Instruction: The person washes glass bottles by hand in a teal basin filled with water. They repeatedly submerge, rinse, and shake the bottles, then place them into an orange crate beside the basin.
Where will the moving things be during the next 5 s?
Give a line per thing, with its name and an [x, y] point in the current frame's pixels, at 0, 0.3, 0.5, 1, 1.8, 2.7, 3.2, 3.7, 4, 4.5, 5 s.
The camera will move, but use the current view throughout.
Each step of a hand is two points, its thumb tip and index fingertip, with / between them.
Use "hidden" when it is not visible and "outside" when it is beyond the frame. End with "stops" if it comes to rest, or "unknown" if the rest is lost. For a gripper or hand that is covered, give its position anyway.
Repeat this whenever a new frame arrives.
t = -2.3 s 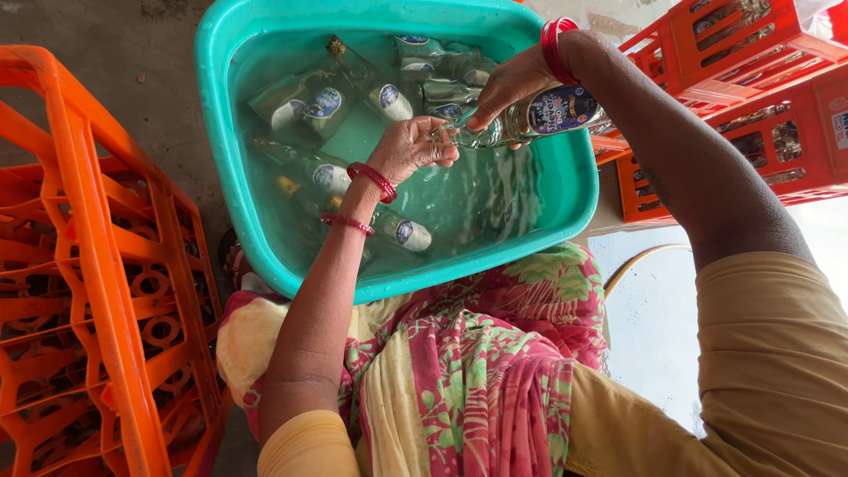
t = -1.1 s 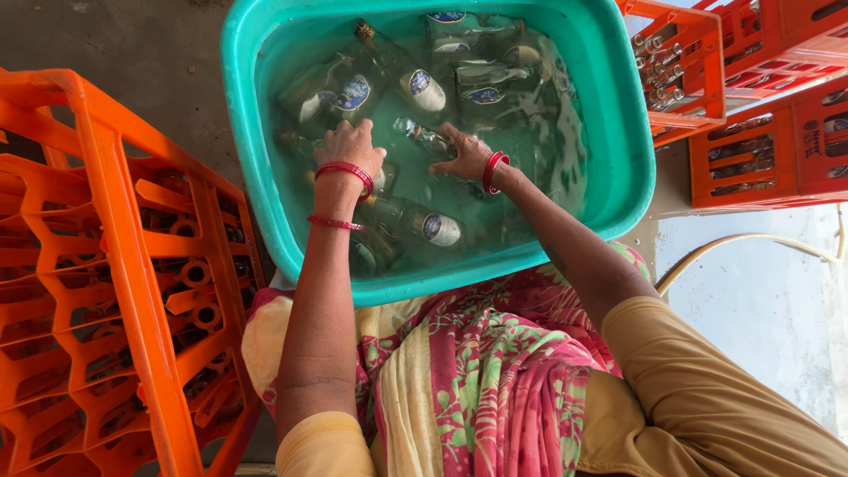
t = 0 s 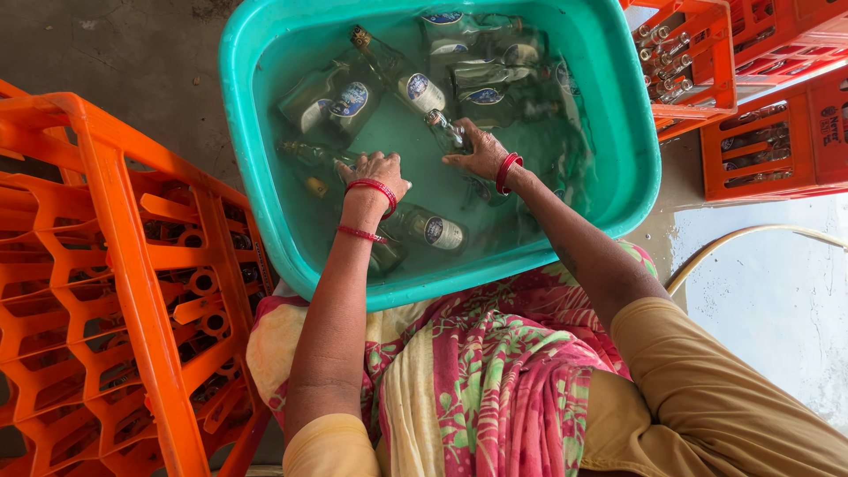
clear glass bottle with blue label: [468, 155] [468, 156] [469, 156] [468, 157] [468, 156] [469, 163] [462, 164] outside [488, 16] [529, 91] [568, 115]
left hand: [406, 184]/[392, 163] [408, 185]/[394, 161] [407, 185]/[394, 158] [409, 186]/[395, 158] [410, 186]/[398, 161] [364, 126]/[324, 76] [386, 170]/[365, 136] [398, 169]/[386, 147] [396, 166]/[388, 145] [402, 162]/[392, 140] [404, 160]/[395, 137]
right hand: [445, 162]/[455, 127] [444, 162]/[453, 127] [445, 163]/[454, 130] [445, 161]/[455, 126] [447, 164]/[454, 129] [453, 167]/[453, 131] [431, 167]/[445, 125] outside outside [512, 95]/[504, 43] [540, 132]/[515, 72]

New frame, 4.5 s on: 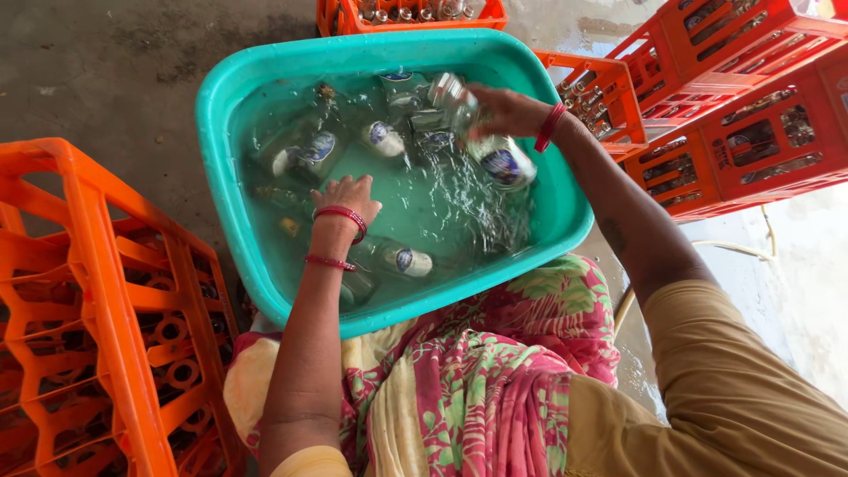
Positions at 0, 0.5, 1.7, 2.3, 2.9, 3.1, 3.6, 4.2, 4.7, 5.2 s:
clear glass bottle with blue label: [482, 135] [518, 151] [531, 141] [536, 135] [539, 136] [543, 133] [543, 135] [545, 131] stops
right hand: [469, 138]/[456, 98] [496, 166]/[469, 119] [512, 165]/[478, 119] [520, 157]/[481, 118] [522, 159]/[481, 115] stops

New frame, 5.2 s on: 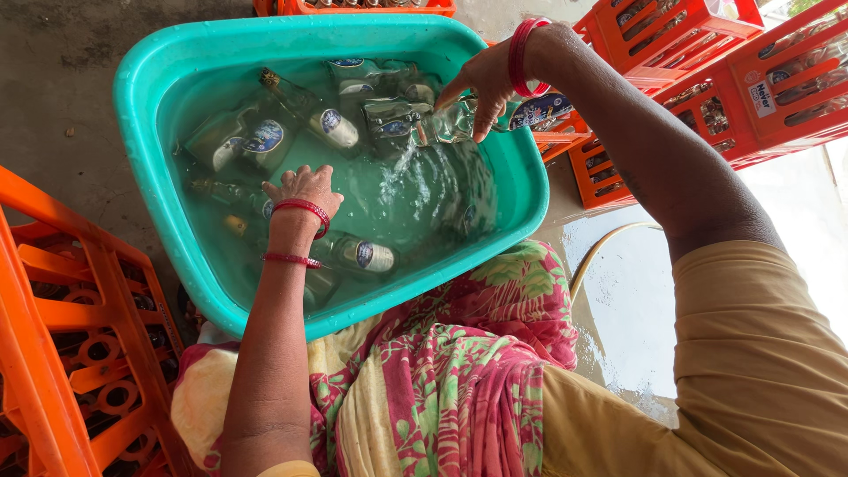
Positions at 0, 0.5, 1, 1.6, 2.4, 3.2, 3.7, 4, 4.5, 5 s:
clear glass bottle with blue label: [501, 115] [503, 115] [504, 113] [488, 107] [433, 158] [377, 164] [396, 187] [398, 183] stops
left hand: [336, 197]/[326, 179] [334, 196]/[327, 180] [337, 196]/[330, 180] [404, 147]/[411, 136] [403, 152]/[388, 113] [363, 160]/[346, 138] [266, 169]/[255, 151] [265, 155]/[261, 139] [275, 159]/[271, 143] [278, 158]/[274, 144]
right hand: [481, 146]/[437, 104] [482, 148]/[437, 108] [485, 149]/[442, 109] [459, 160]/[409, 116] [502, 150]/[461, 138] [374, 184]/[368, 145] [383, 204]/[372, 180] [387, 199]/[376, 173] [386, 196]/[375, 170] [390, 191]/[383, 161]

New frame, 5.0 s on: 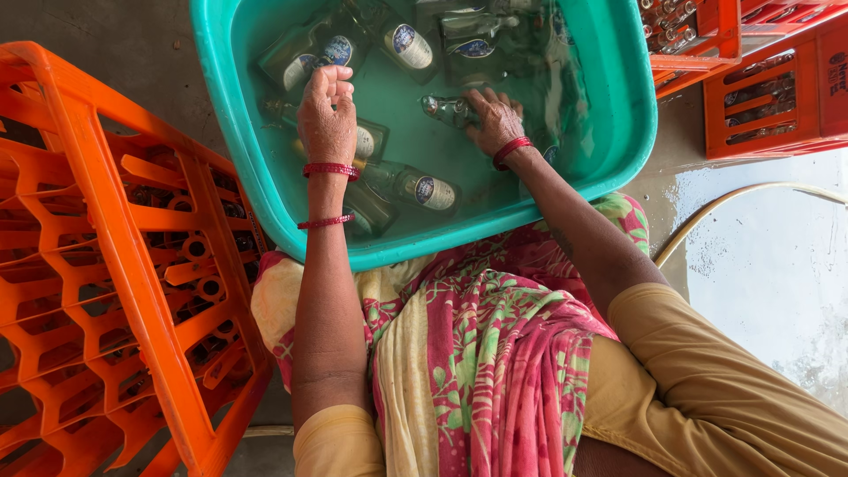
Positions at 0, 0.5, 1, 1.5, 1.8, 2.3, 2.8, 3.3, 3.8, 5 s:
clear glass bottle with blue label: [482, 115] [483, 113] [484, 113] [484, 114] [485, 117] [482, 116] [421, 88] outside [509, 53] [606, 63]
left hand: [351, 89]/[348, 73] [351, 91]/[347, 74] [353, 92]/[349, 77] [351, 92]/[348, 75] [349, 93]/[346, 76] [350, 93]/[347, 76] [337, 87]/[334, 71] [321, 96]/[323, 78] [327, 94]/[327, 79] [329, 93]/[330, 72]
right hand: [468, 131]/[465, 94] [472, 131]/[468, 94] [471, 130]/[467, 93] [471, 130]/[467, 94] [469, 130]/[467, 94] [470, 130]/[468, 94] [419, 110]/[418, 61] outside [509, 48]/outside [584, 90]/[559, 25]

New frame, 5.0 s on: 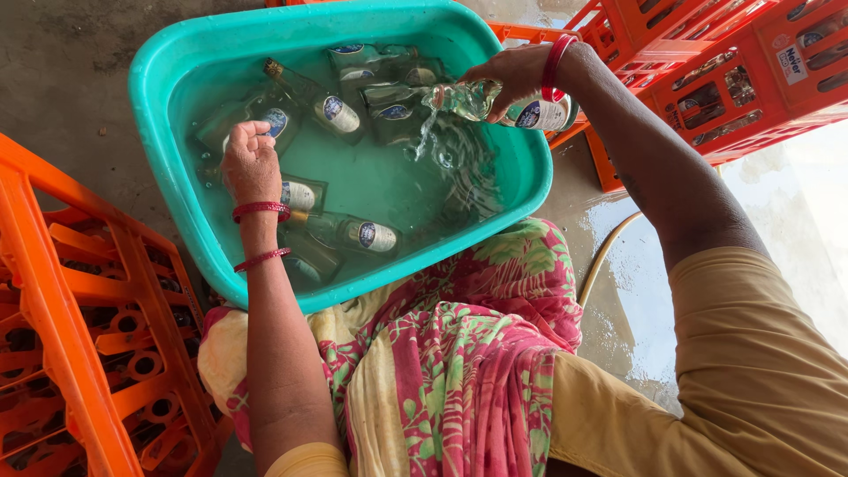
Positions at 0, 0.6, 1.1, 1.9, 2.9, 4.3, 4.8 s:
clear glass bottle with blue label: [504, 103] [511, 94] [518, 90] [522, 81] [400, 109] [483, 118] [490, 114]
left hand: [266, 147]/[266, 128] [265, 143]/[265, 124] [267, 142]/[266, 124] [266, 141]/[266, 125] [402, 179]/[405, 142] [344, 161]/[350, 147] [346, 161]/[352, 147]
right hand: [491, 125]/[461, 78] [501, 117]/[467, 73] [509, 113]/[477, 71] [516, 109]/[478, 62] [412, 112]/[366, 51] [476, 138]/[444, 92] [484, 132]/[445, 92]

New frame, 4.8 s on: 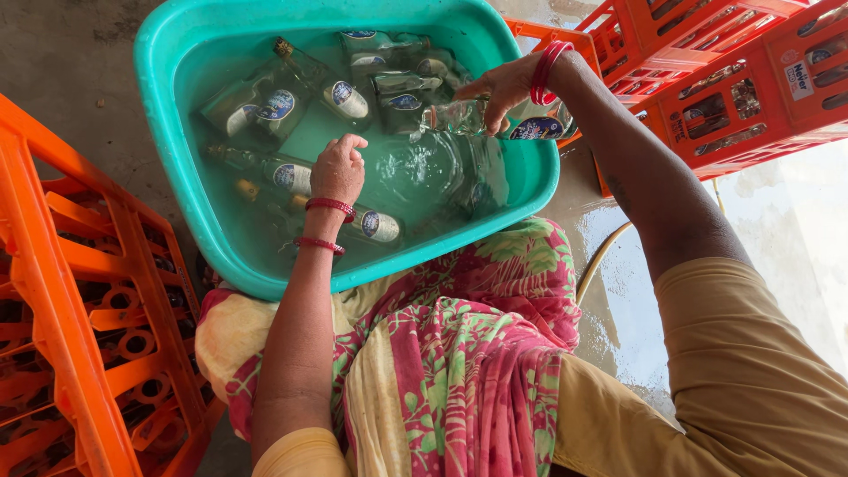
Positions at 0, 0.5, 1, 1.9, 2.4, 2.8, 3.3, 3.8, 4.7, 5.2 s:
clear glass bottle with blue label: [501, 119] [503, 113] [502, 106] [507, 90] [489, 97] [441, 118] [323, 73] outside [190, 131] [368, 149]
left hand: [355, 158]/[361, 145] [357, 158]/[364, 145] [358, 158]/[365, 144] [360, 152]/[366, 141] [407, 148]/[401, 128] [403, 86]/[390, 70] [251, 30]/outside outside [59, 146]/[6, 85] [345, 133]/[334, 114]
right hand: [495, 136]/[457, 95] [501, 128]/[458, 91] [498, 124]/[453, 90] [502, 114]/[450, 94] [480, 123]/[429, 106] [431, 138]/[390, 53] [439, 147]/[434, 124] [423, 184]/[419, 171] [406, 181]/[404, 145] [373, 171]/[371, 132]

